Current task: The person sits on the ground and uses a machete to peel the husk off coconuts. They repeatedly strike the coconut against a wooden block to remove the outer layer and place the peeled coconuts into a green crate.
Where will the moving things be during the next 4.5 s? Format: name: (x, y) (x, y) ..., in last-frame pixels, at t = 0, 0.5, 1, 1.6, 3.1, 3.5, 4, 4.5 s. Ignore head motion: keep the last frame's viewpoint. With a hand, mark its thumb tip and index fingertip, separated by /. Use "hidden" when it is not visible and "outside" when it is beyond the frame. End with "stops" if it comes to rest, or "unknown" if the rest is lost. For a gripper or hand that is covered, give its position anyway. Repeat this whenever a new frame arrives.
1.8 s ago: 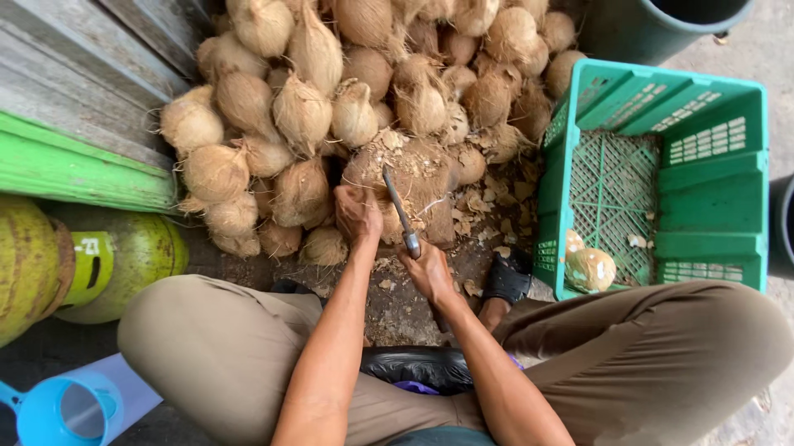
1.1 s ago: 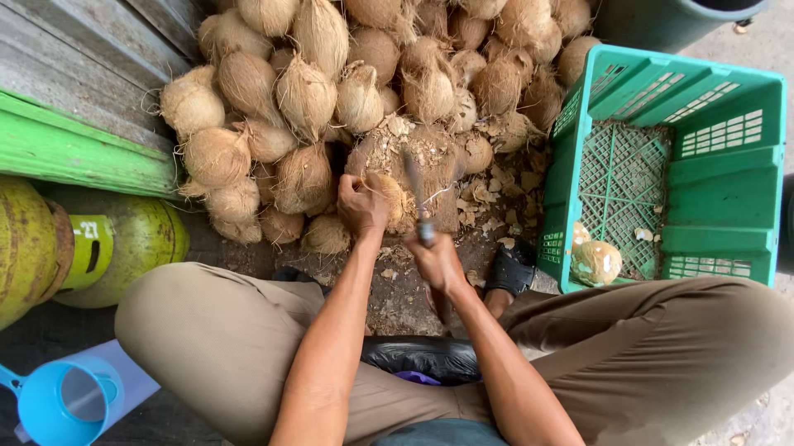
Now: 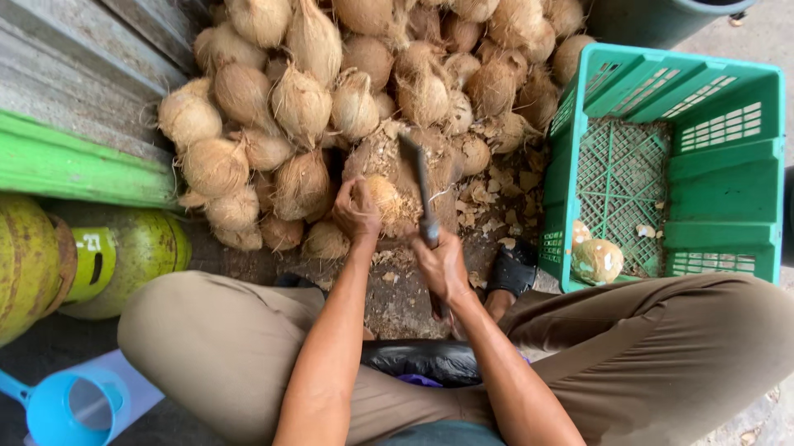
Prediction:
left hand: (360, 175)/(364, 178) (368, 175)/(368, 182) (369, 177)/(370, 184) (371, 180)/(369, 185) (382, 184)/(358, 176) (359, 162)/(365, 179) (362, 169)/(367, 177) (393, 173)/(360, 178)

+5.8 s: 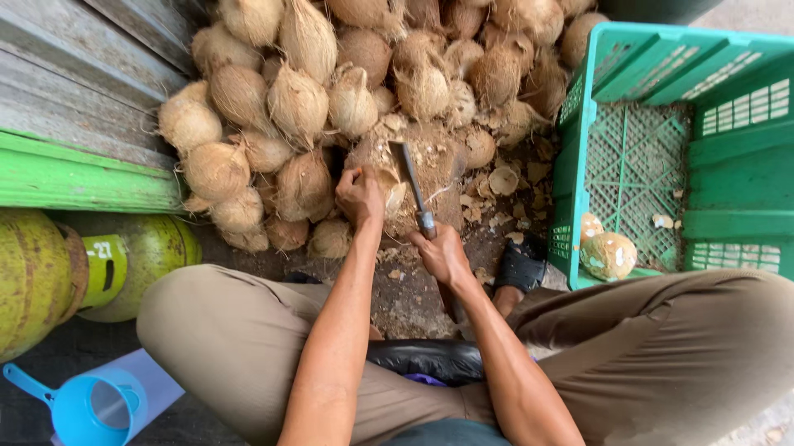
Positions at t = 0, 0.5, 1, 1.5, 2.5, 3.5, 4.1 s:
partly peeled coconut: (382, 191) (381, 191) (371, 204) (376, 194) (378, 203) stops
left hand: (366, 162)/(370, 172) (363, 172)/(366, 183) (347, 172)/(351, 194) (366, 176)/(361, 181) (371, 180)/(359, 185) (361, 186)/(354, 190) (368, 181)/(358, 182)

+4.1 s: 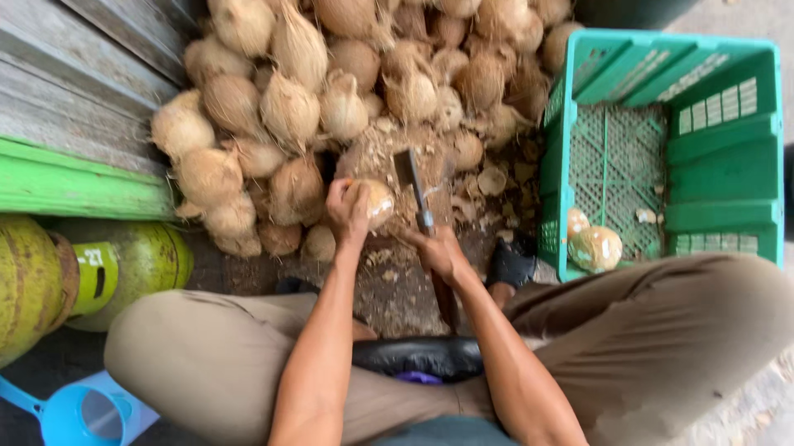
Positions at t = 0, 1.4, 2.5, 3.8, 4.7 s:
machete with wooden handle: (423, 216) (412, 215) (413, 226) stops
right hand: (409, 232)/(419, 244) (399, 234)/(409, 251) (404, 233)/(414, 248) (404, 234)/(407, 239) (400, 239)/(403, 251)

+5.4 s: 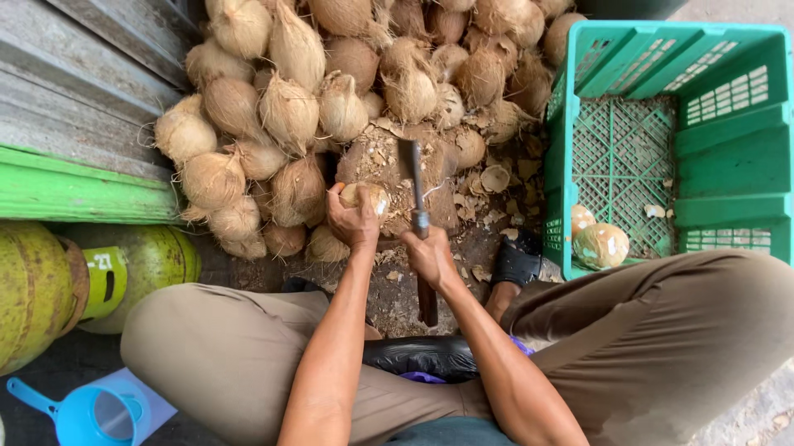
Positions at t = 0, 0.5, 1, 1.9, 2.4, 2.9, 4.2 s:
machete with wooden handle: (419, 216) (417, 216) (422, 219) (407, 225) (414, 232) (435, 208) (432, 204)
partly peeled coconut: (366, 203) (365, 203) (368, 202) (365, 205) (370, 209) (378, 195) (377, 186)
left hand: (363, 180)/(348, 182) (361, 183)/(343, 187) (355, 181)/(339, 182) (362, 182)/(347, 191) (362, 181)/(345, 190) (374, 172)/(362, 173) (367, 160)/(368, 176)
right hand: (404, 226)/(412, 241) (403, 236)/(412, 248) (406, 236)/(414, 246) (398, 243)/(408, 256) (400, 250)/(412, 260) (418, 226)/(428, 240) (408, 220)/(414, 238)

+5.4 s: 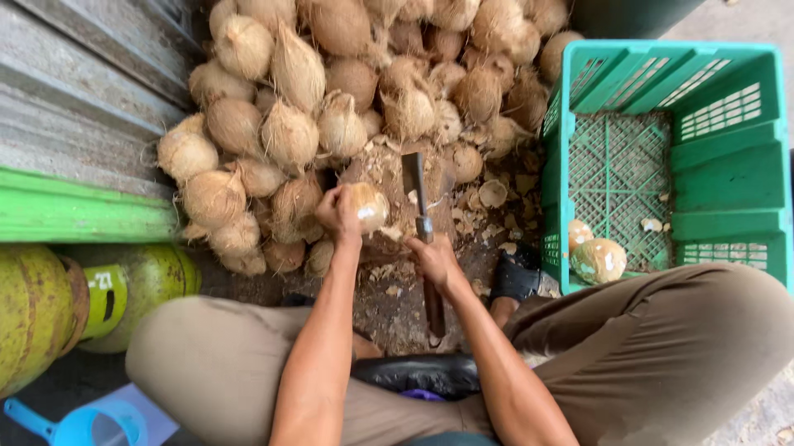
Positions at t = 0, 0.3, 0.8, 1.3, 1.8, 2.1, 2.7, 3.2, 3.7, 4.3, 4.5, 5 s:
machete with wooden handle: (423, 222) (426, 228) (418, 229) (408, 247) (407, 233) (416, 222) (416, 240) (403, 235) (421, 231) (403, 237) (411, 229) (423, 228)
left hand: (346, 181)/(351, 187) (365, 182)/(362, 183) (368, 184)/(364, 185) (365, 189)/(357, 189) (357, 187)/(349, 192) (352, 187)/(351, 194) (359, 187)/(356, 193) (349, 183)/(353, 198) (346, 184)/(348, 198) (353, 186)/(354, 200) (353, 188)/(352, 198) (352, 195)/(354, 203)
right hand: (408, 233)/(408, 246) (407, 230)/(417, 248) (402, 245)/(409, 259) (398, 256)/(409, 269) (394, 247)/(406, 261) (404, 238)/(413, 253) (412, 250)/(413, 249) (410, 245)/(413, 260) (419, 239)/(422, 254) (406, 244)/(412, 255) (401, 248)/(407, 258) (403, 246)/(412, 263)

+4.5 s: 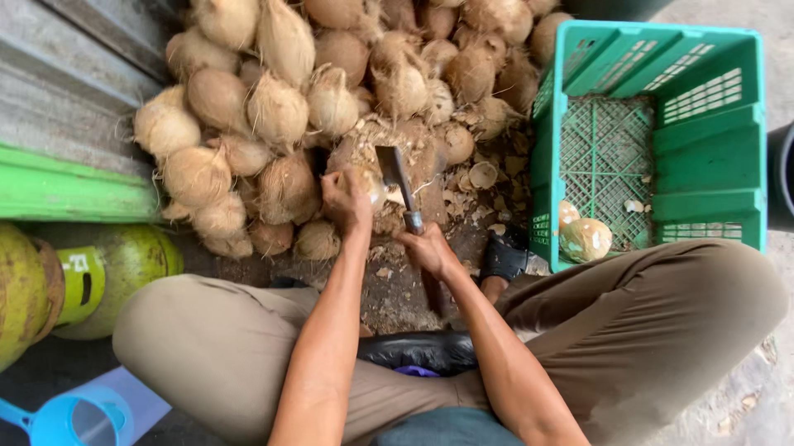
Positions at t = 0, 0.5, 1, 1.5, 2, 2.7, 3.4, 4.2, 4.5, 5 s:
partly peeled coconut: (366, 192) (373, 203) (372, 203) (373, 199) (373, 208) (375, 193) (372, 202) (370, 205) (376, 202) (379, 202)
left hand: (353, 172)/(352, 182) (352, 180)/(353, 188) (357, 180)/(356, 188) (358, 175)/(351, 182) (355, 182)/(351, 190) (358, 180)/(358, 181) (355, 185)/(357, 190) (349, 174)/(354, 187) (364, 174)/(361, 185) (365, 183)/(357, 184)

